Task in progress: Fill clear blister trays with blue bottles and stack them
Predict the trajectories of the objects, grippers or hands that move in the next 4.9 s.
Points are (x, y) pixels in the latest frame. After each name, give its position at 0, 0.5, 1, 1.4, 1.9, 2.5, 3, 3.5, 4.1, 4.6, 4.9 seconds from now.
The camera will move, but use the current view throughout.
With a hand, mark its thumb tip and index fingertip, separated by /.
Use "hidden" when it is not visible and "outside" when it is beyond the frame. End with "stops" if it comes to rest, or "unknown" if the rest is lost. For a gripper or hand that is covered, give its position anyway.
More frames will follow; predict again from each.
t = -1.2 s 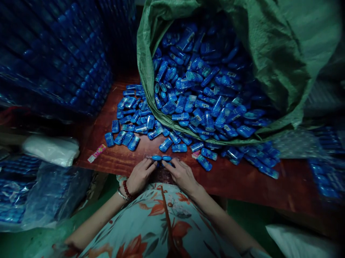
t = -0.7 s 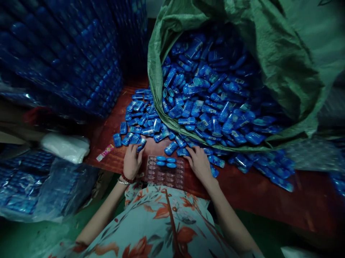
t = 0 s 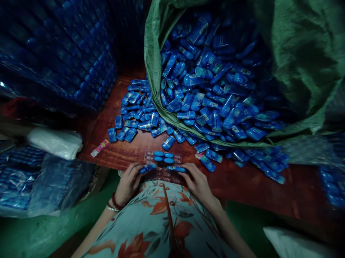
small blue bottle: (148, 168) (156, 164) (154, 165) (151, 162) stops
small blue bottle: (176, 169) (169, 166) (168, 167) (163, 162) stops
small blue bottle: hidden hidden hidden (151, 137) (134, 155) (152, 169) (154, 169) (149, 165) stops
small blue bottle: (169, 143) (169, 143) (169, 143) (168, 144) (194, 159) (169, 169) (164, 167) stops
small blue bottle: hidden hidden hidden hidden hidden hidden hidden (159, 128) (141, 174) (153, 176) (156, 174)
small blue bottle: hidden hidden hidden hidden hidden hidden (179, 138) (176, 139) (176, 177) (167, 172) (165, 170)
left hand: (141, 171)/(144, 166) (155, 169)/(161, 165) (151, 168)/(161, 161) (152, 142)/(153, 133) (136, 156)/(139, 150) (152, 174)/(158, 167) (153, 175)/(160, 166) (161, 131)/(160, 123) (141, 172)/(142, 167) (149, 179)/(155, 170) (152, 179)/(157, 169)
right hand: (183, 172)/(180, 167) (171, 170)/(164, 167) (168, 169)/(161, 163) (178, 151)/(166, 145) (189, 161)/(191, 151) (169, 172)/(167, 170) (162, 171)/(159, 168) (176, 143)/(179, 135) (183, 180)/(178, 173) (173, 178)/(164, 173) (166, 173)/(162, 173)

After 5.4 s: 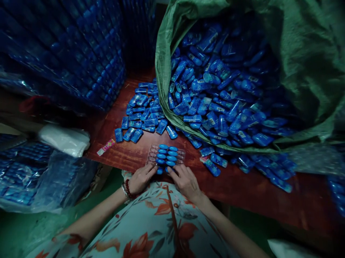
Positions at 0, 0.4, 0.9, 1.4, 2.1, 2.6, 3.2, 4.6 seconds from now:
small blue bottle: hidden hidden (137, 133) (140, 139) (153, 166) (158, 174) stops
small blue bottle: (171, 132) (171, 132) (169, 131) (175, 134) (180, 176) (168, 175) (169, 178) (169, 178)
small blue bottle: hidden hidden hidden hidden (127, 135) (127, 135) (127, 133) (145, 151)
small blue bottle: (212, 168) (212, 168) (212, 168) (212, 168) (212, 168) (212, 168) (212, 166) (196, 165)
left hand: (152, 172)/(161, 167) (158, 172)/(162, 166) (139, 136)/(138, 129) (142, 140)/(143, 134) (148, 173)/(157, 167) (158, 182)/(164, 173) (131, 133)/(126, 128) (143, 153)/(144, 146)
right hand: (172, 172)/(168, 168) (179, 161)/(174, 157) (177, 138)/(165, 132) (179, 142)/(172, 133) (186, 179)/(186, 172) (170, 181)/(165, 180) (210, 168)/(208, 163) (194, 168)/(194, 160)

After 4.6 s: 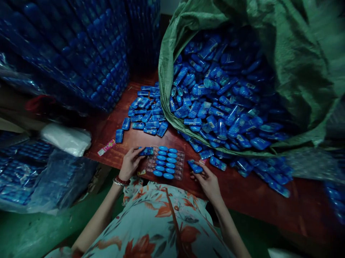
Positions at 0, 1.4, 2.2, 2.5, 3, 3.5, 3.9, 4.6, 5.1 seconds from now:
small blue bottle: (195, 167) (182, 155) stops
small blue bottle: hidden (149, 135) (138, 155) (152, 158) stops
small blue bottle: hidden hidden (195, 164) (183, 164) (182, 161) hidden hidden (181, 160) (181, 160)
small blue bottle: (119, 135) (119, 135) (119, 135) (119, 135) (119, 135) (118, 133) (134, 155) (150, 160) (150, 157)
small blue bottle: hidden hidden (147, 133) (147, 133) (147, 133) (145, 133) (174, 145) (184, 167) (181, 163)
left hand: (144, 154)/(145, 147) (152, 139)/(155, 133) (136, 156)/(137, 153) (147, 161)/(153, 155) (153, 162)/(157, 159) (121, 133)/(115, 131) (135, 157)/(135, 151) (145, 165)/(155, 159) (144, 166)/(154, 158)
right hand: (194, 171)/(194, 162) (180, 147)/(176, 141) (197, 163)/(198, 158) (188, 167)/(182, 164) (183, 165)/(178, 160) (147, 137)/(147, 130) (177, 148)/(173, 142) (193, 174)/(186, 167) (180, 169)/(175, 163)

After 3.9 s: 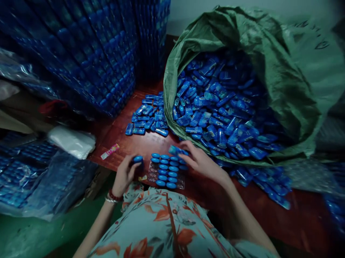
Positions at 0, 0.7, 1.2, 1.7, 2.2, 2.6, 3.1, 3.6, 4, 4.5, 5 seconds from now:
small blue bottle: (137, 159) (154, 165) (154, 163) (154, 163) stops
small blue bottle: (177, 151) (186, 174) (182, 169) stops
small blue bottle: hidden hidden hidden hidden (167, 146) (167, 145) (164, 144) (154, 140) (139, 175) (149, 174) (153, 171)
small blue bottle: hidden hidden hidden hidden hidden (188, 156) (189, 159) (199, 182) (183, 178) (180, 175) (179, 172)
left hand: (138, 162)/(139, 155) (147, 170)/(157, 164) (146, 171)/(156, 163) (162, 161)/(164, 152) (158, 168)/(159, 156) (165, 152)/(167, 146) (160, 151)/(163, 142) (151, 143)/(153, 139) (135, 176)/(134, 171) (146, 180)/(153, 176) (151, 174)/(156, 167)
right hand: (179, 154)/(175, 148) (194, 180)/(187, 173) (181, 175)/(176, 169) (192, 160)/(195, 151) (185, 146)/(181, 137) (191, 157)/(189, 151) (187, 160)/(187, 158) (198, 182)/(197, 177) (189, 182)/(180, 177) (181, 179)/(176, 171) (180, 152)/(184, 149)

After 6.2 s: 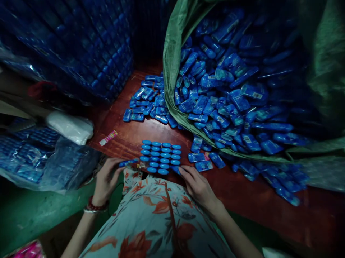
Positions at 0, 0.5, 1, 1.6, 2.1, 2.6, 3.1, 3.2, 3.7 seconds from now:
small blue bottle: (128, 163) (143, 161) stops
small blue bottle: (127, 115) (127, 115) (127, 115) (125, 116) (123, 134) (135, 169) (140, 164) (141, 165) (141, 161)
small blue bottle: (197, 158) (197, 158) (197, 158) (190, 151) (199, 160) (176, 174) (172, 173) (172, 174) (172, 170)
left hand: (123, 166)/(125, 162) (141, 167)/(147, 163) (142, 165)/(148, 162) (129, 123)/(126, 112) (125, 138)/(121, 129) (138, 172)/(137, 165) (143, 166)/(143, 162) (144, 165)/(143, 162) (145, 160)/(144, 149)
right hand: (188, 177)/(178, 168) (177, 175)/(169, 172) (176, 171)/(169, 163) (194, 156)/(188, 149) (196, 162)/(195, 156) (181, 179)/(172, 172) (179, 177)/(171, 171) (185, 181)/(174, 172) (174, 174)/(168, 171)

